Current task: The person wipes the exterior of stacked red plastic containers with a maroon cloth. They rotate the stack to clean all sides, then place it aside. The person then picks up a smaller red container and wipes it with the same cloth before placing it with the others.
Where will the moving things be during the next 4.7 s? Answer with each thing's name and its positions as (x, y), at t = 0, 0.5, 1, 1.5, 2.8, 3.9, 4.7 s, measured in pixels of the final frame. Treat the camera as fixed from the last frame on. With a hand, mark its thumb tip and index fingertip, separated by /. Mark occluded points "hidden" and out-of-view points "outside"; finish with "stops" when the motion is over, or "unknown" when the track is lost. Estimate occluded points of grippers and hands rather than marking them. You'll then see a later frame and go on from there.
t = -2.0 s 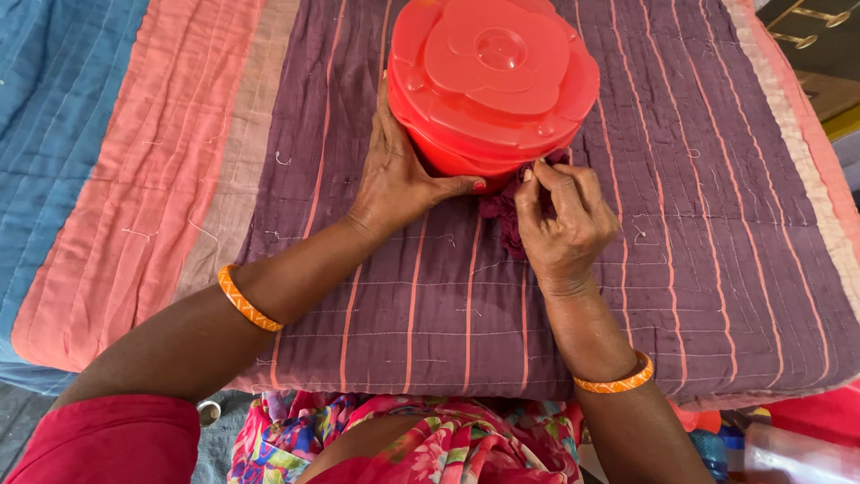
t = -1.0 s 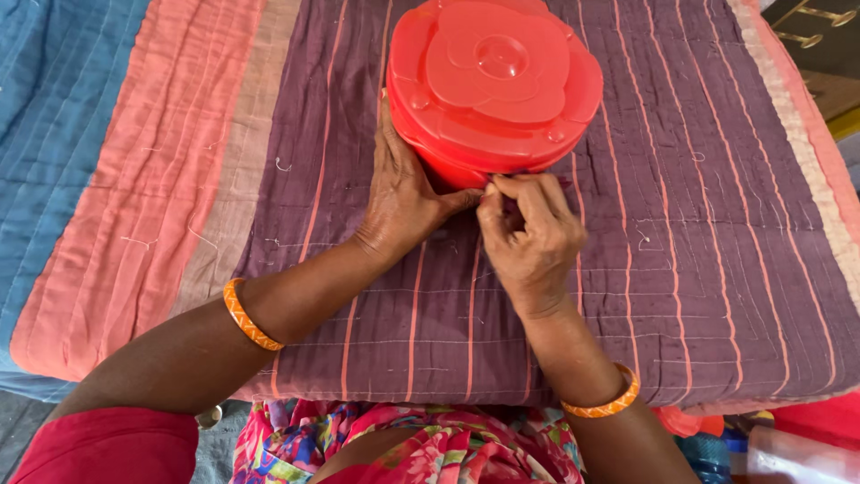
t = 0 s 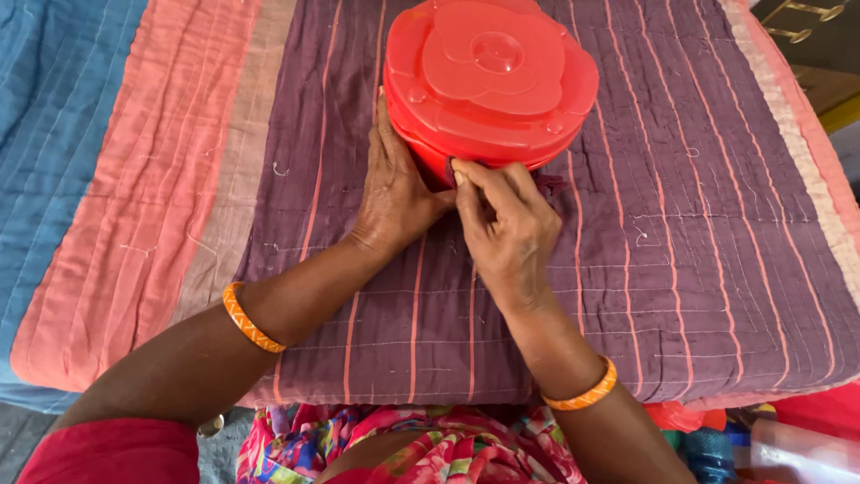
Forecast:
stack of red plastic containers: (489, 89) (489, 90) (508, 94) (498, 101) (517, 115) stops
maroon cloth: (517, 195) (520, 213) (536, 212) (534, 214) (543, 212) (540, 206) (555, 221)
left hand: (470, 194)/(377, 91) (479, 196)/(380, 89) (406, 85)/(403, 45) (461, 205)/(397, 72) (481, 204)/(410, 66) stops
right hand: (463, 180)/(461, 160) (568, 162)/(572, 148) (587, 152)/(591, 148) (575, 158)/(576, 158) (566, 181)/(580, 189) (556, 204)/(569, 198) (599, 222)/(607, 217)

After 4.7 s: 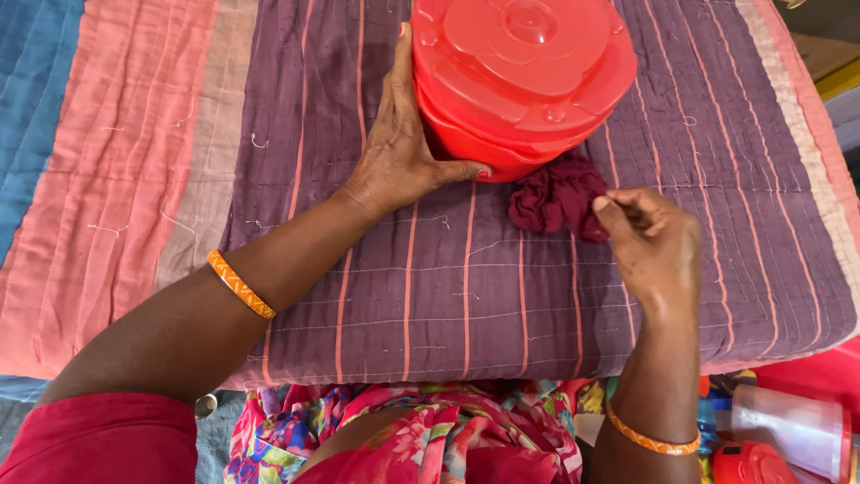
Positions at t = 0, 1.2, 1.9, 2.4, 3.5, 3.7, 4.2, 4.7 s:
maroon cloth: (558, 198) (543, 195) (532, 198) (560, 199) (534, 203) (537, 207) (538, 209) (515, 210)
left hand: (485, 182)/(400, 31) (485, 178)/(399, 33) (483, 178)/(397, 27) (481, 151)/(418, 20) (478, 126)/(434, 9) (474, 131)/(435, 3) (461, 176)/(388, 4) (467, 174)/(396, 9)
right hand: (605, 198)/(613, 192) (585, 169)/(574, 155) (573, 191)/(564, 160) (612, 175)/(614, 158) (557, 164)/(573, 167) (556, 162)/(577, 158) (568, 168)/(570, 158) (526, 177)/(522, 156)

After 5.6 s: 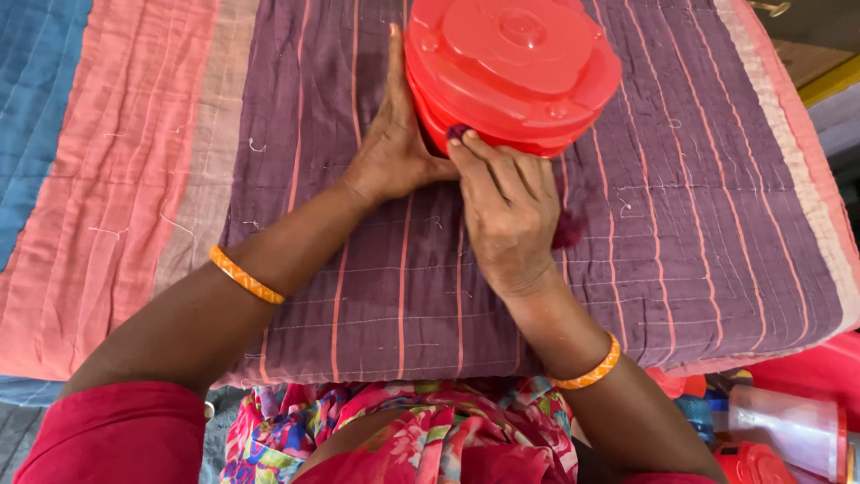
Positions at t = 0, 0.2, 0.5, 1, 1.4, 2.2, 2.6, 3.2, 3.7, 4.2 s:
maroon cloth: (562, 226) (469, 223) (487, 216) (482, 212) (478, 212) (493, 207) (491, 212) (520, 228) (514, 244) (524, 232)
left hand: (476, 174)/(391, 32) (481, 178)/(394, 38) (484, 185)/(395, 42) (481, 186)/(393, 44) (479, 174)/(405, 46) (478, 180)/(396, 38) (477, 175)/(398, 37) (484, 190)/(398, 34) stops
right hand: (463, 166)/(460, 142) (474, 170)/(466, 142) (507, 176)/(499, 150) (496, 177)/(484, 147) (470, 163)/(460, 133) (493, 168)/(492, 144) (486, 176)/(483, 138) (541, 190)/(537, 157) (512, 187)/(496, 140) (556, 183)/(554, 158)

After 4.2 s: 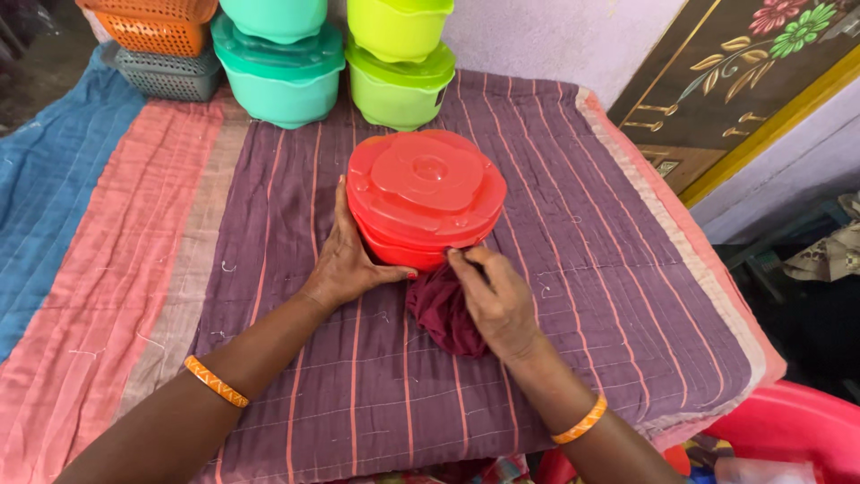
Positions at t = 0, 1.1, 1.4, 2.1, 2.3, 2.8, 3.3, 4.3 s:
maroon cloth: (443, 309) (563, 166) (450, 183) (480, 214) (498, 231) (501, 237) (495, 239) (566, 236)
left hand: (415, 279)/(335, 178) (420, 273)/(345, 172) (421, 272)/(346, 175) (402, 268)/(339, 173) (353, 198)/(326, 164) (427, 133)/(384, 123) (418, 135)/(371, 137) (394, 131)/(371, 137)
right hand: (462, 268)/(454, 250) (643, 76)/(625, 63) (427, 182)/(427, 142) (480, 181)/(466, 153) (517, 179)/(499, 157) (502, 179)/(478, 176) (502, 190)/(501, 186) (621, 200)/(589, 184)

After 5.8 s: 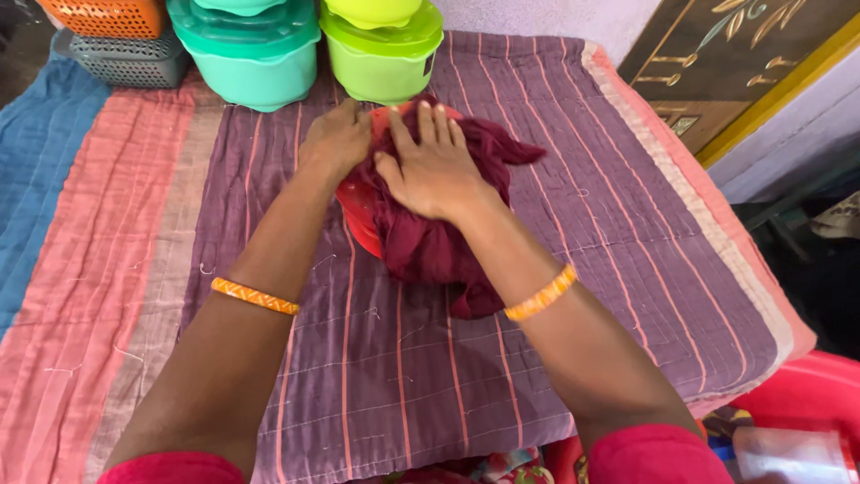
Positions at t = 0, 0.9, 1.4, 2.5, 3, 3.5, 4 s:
stack of red plastic containers: (403, 184) (409, 188) (398, 182) (360, 221) (369, 234) (348, 221) (344, 243)
maroon cloth: (441, 222) (450, 199) (449, 184) (445, 213) (450, 219) (442, 244) (451, 260)
left hand: (363, 112)/(356, 114) (355, 116)/(356, 119) (340, 125)/(337, 122) (349, 144)/(364, 142) (281, 208)/(257, 186) (291, 190)/(293, 155) (297, 148)/(310, 146)
right hand: (381, 158)/(398, 113) (507, 205)/(497, 182) (502, 152)/(457, 153) (461, 181)/(434, 179) (456, 196)/(426, 200) (440, 206)/(416, 204) (432, 203)/(411, 195)

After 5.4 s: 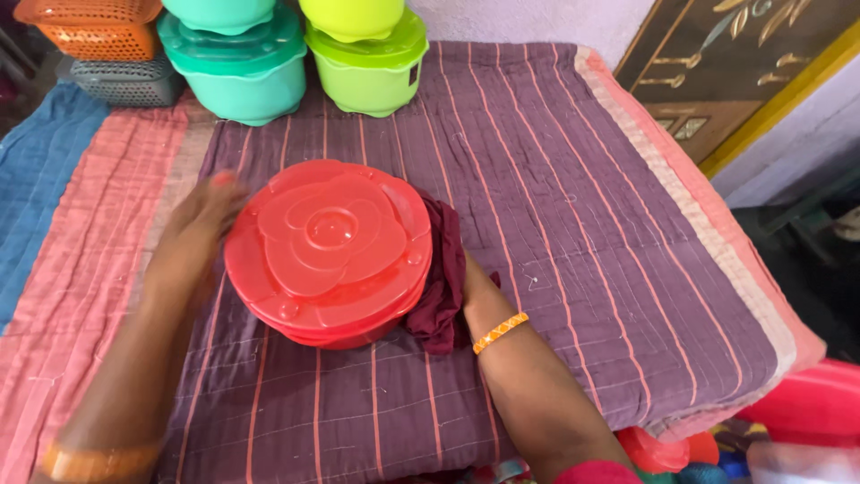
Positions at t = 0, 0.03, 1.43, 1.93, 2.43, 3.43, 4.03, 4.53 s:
stack of red plastic containers: (329, 253) (326, 251) (336, 225) (328, 209) (319, 204) (308, 195) (298, 168) (329, 183)
maroon cloth: (441, 276) (440, 276) (436, 264) (428, 257) (424, 256) (408, 252) (453, 254) (448, 248)
left hand: (227, 180)/(237, 169) (221, 202)/(227, 186) (277, 158)/(288, 151) (287, 166)/(265, 137) (297, 152)/(254, 117) (237, 144)/(255, 136) (206, 165)/(218, 146) (242, 149)/(255, 133)
right hand: (408, 208)/(395, 193) (408, 208)/(395, 193) (402, 193)/(389, 181) (397, 199)/(384, 185) (392, 205)/(378, 193) (366, 183)/(350, 176) (478, 203)/(485, 192) (504, 181)/(515, 165)

